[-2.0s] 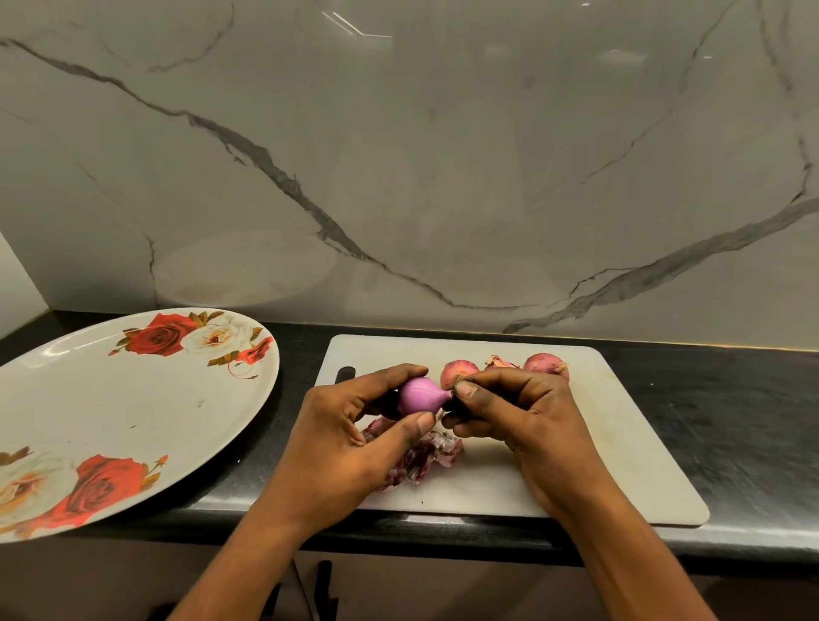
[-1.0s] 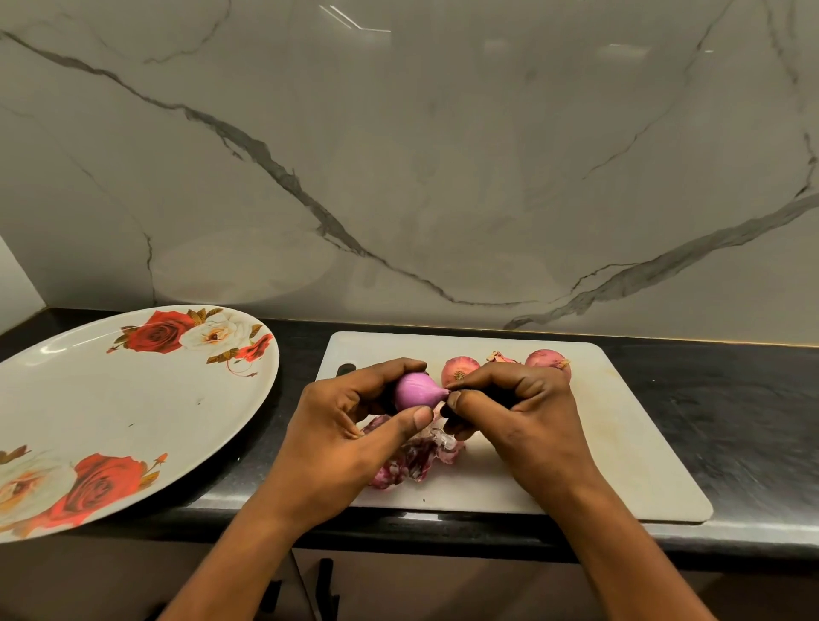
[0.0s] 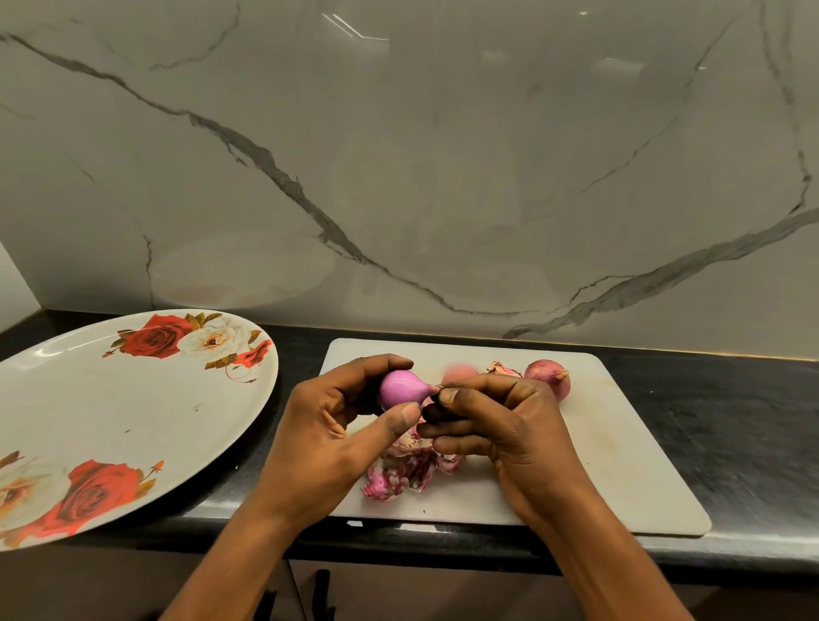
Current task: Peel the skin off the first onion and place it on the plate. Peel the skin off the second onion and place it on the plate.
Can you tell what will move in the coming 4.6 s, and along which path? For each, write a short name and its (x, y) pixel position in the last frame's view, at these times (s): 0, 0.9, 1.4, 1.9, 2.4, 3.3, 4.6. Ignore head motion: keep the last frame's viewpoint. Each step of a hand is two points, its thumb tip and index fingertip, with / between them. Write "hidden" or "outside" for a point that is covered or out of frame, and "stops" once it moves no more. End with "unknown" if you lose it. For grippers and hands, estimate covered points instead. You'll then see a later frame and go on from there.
purple peeled onion: (402, 391) (396, 394) (399, 397) (401, 407) (401, 401) (403, 392) (67, 443)
left hand: (418, 411)/(410, 361) (422, 414)/(411, 368) (423, 420)/(411, 365) (427, 425)/(419, 378) (421, 421)/(412, 375) (422, 418)/(403, 362) (93, 460)/(76, 409)
right hand: (439, 398)/(436, 396) (468, 372)/(463, 369) (449, 405)/(441, 392) (446, 402)/(429, 398) (443, 392)/(434, 392) (430, 402)/(428, 369) (105, 434)/(91, 402)

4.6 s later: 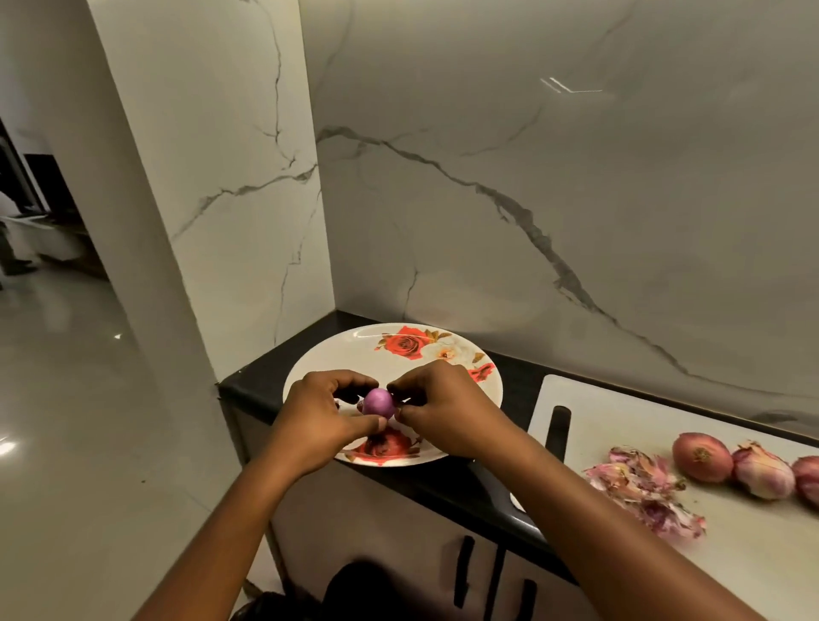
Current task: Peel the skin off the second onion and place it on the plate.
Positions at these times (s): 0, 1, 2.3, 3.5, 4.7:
pink-red onion: (703, 457) hidden (671, 433) (667, 439) (655, 434)
left hand: (386, 420)/(380, 382) (552, 413)/(549, 378) (672, 460)/(674, 401) (653, 436)/(656, 403) (668, 459)/(659, 409)
right hand: (397, 404)/(387, 380) (602, 414)/(595, 387) (686, 445)/(689, 416) (696, 453)/(685, 421) (690, 449)/(690, 413)

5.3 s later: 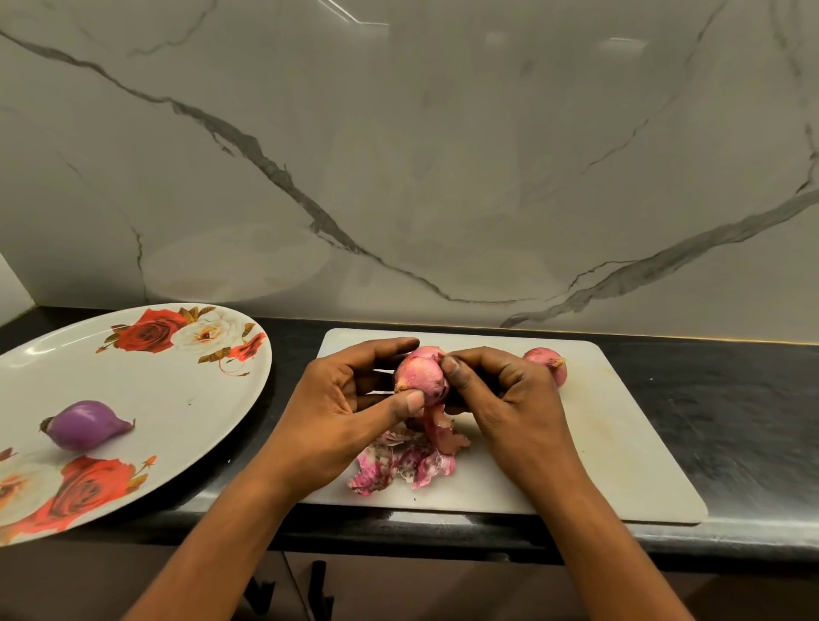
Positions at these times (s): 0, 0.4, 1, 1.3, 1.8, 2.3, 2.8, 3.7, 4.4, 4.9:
pink-red onion: (421, 378) (410, 372) (401, 359) (402, 362) (417, 381) (409, 367) (415, 365) (418, 375) stops
left hand: (414, 405)/(413, 343) (417, 397)/(411, 336) (401, 382)/(396, 332) (403, 392)/(395, 337) (415, 410)/(412, 356) (406, 392)/(406, 337) (408, 405)/(406, 342) (408, 407)/(409, 350) stops
right hand: (451, 367)/(437, 359) (461, 360)/(449, 360) (464, 368)/(468, 376) (449, 384)/(459, 378) (449, 370)/(437, 359) (440, 381)/(440, 350) (447, 372)/(440, 345) (452, 381)/(437, 361) (444, 377)/(437, 354) (455, 377)/(443, 358)

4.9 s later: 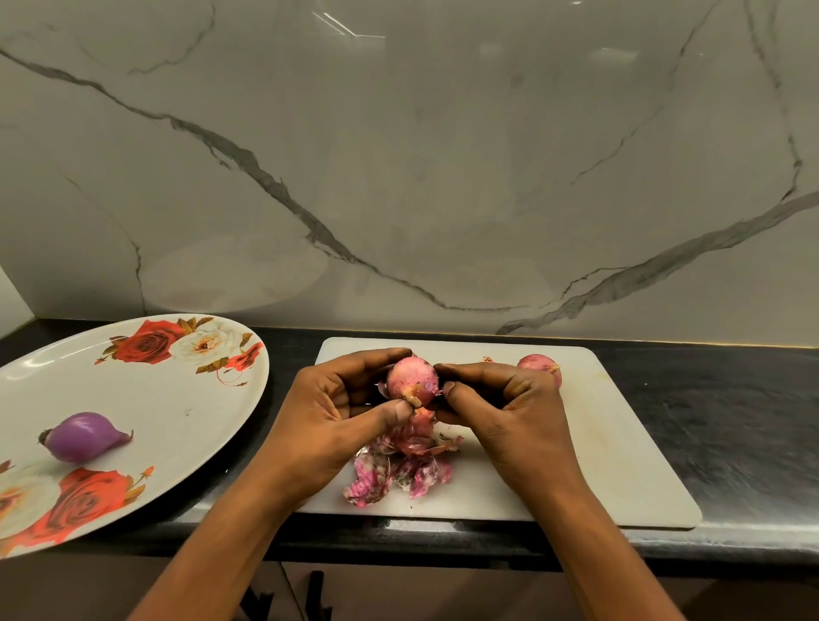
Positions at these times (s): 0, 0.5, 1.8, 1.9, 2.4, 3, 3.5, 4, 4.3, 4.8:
left hand: (403, 415)/(404, 356) (403, 411)/(396, 353) (390, 387)/(411, 353) (390, 388)/(412, 354) (390, 385)/(411, 349) (392, 385)/(415, 348) (391, 386)/(409, 343) (407, 406)/(411, 353) stops
right hand: (450, 384)/(438, 366) (439, 389)/(434, 384) (440, 390)/(433, 371) (442, 388)/(433, 369) (442, 386)/(434, 368) (446, 381)/(435, 377) (446, 377)/(438, 373) (439, 385)/(432, 379) (445, 383)/(441, 384) (432, 393)/(429, 376)

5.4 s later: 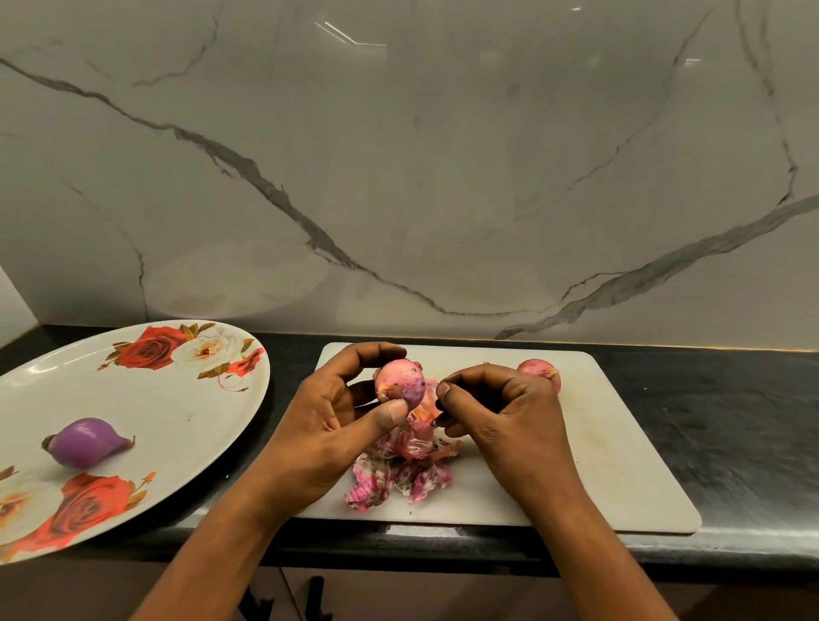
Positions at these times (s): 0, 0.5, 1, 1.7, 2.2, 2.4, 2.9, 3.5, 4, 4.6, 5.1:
left hand: (403, 410)/(400, 355) (406, 407)/(395, 346) (401, 423)/(403, 361) (398, 423)/(400, 359) (401, 421)/(399, 361) (404, 425)/(401, 367) (401, 413)/(397, 355) (393, 405)/(400, 358) (393, 406)/(397, 360) (405, 415)/(397, 372) (401, 408)/(389, 370)
right hand: (444, 390)/(441, 389) (434, 397)/(429, 382) (431, 404)/(418, 385) (439, 397)/(423, 390) (437, 397)/(429, 381) (440, 394)/(433, 385) (439, 400)/(442, 382) (424, 405)/(426, 373) (427, 408)/(426, 374) (437, 399)/(430, 380) (430, 404)/(426, 399)

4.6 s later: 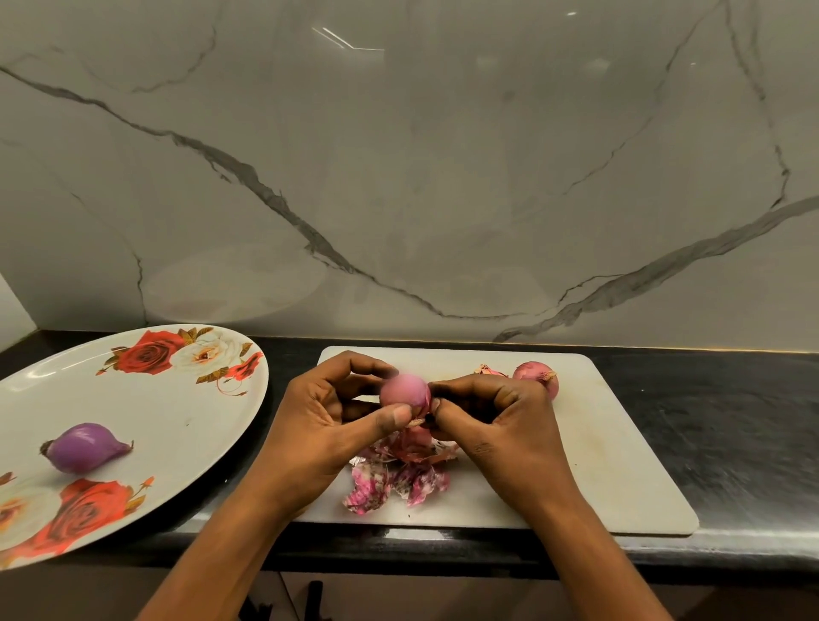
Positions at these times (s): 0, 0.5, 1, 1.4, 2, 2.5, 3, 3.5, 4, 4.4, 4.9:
left hand: (403, 418)/(395, 375) (399, 412)/(387, 374) (384, 401)/(392, 360) (391, 407)/(404, 361) (390, 406)/(399, 359) (392, 409)/(398, 359) (395, 412)/(399, 365) (396, 412)/(400, 363) (387, 402)/(401, 354) (390, 408)/(407, 359) (391, 408)/(404, 358)
right hand: (435, 402)/(428, 384) (428, 408)/(424, 402) (444, 394)/(447, 399) (425, 402)/(424, 380) (427, 402)/(423, 388) (424, 406)/(424, 385) (434, 402)/(427, 391) (435, 402)/(428, 397) (440, 403)/(433, 385) stops

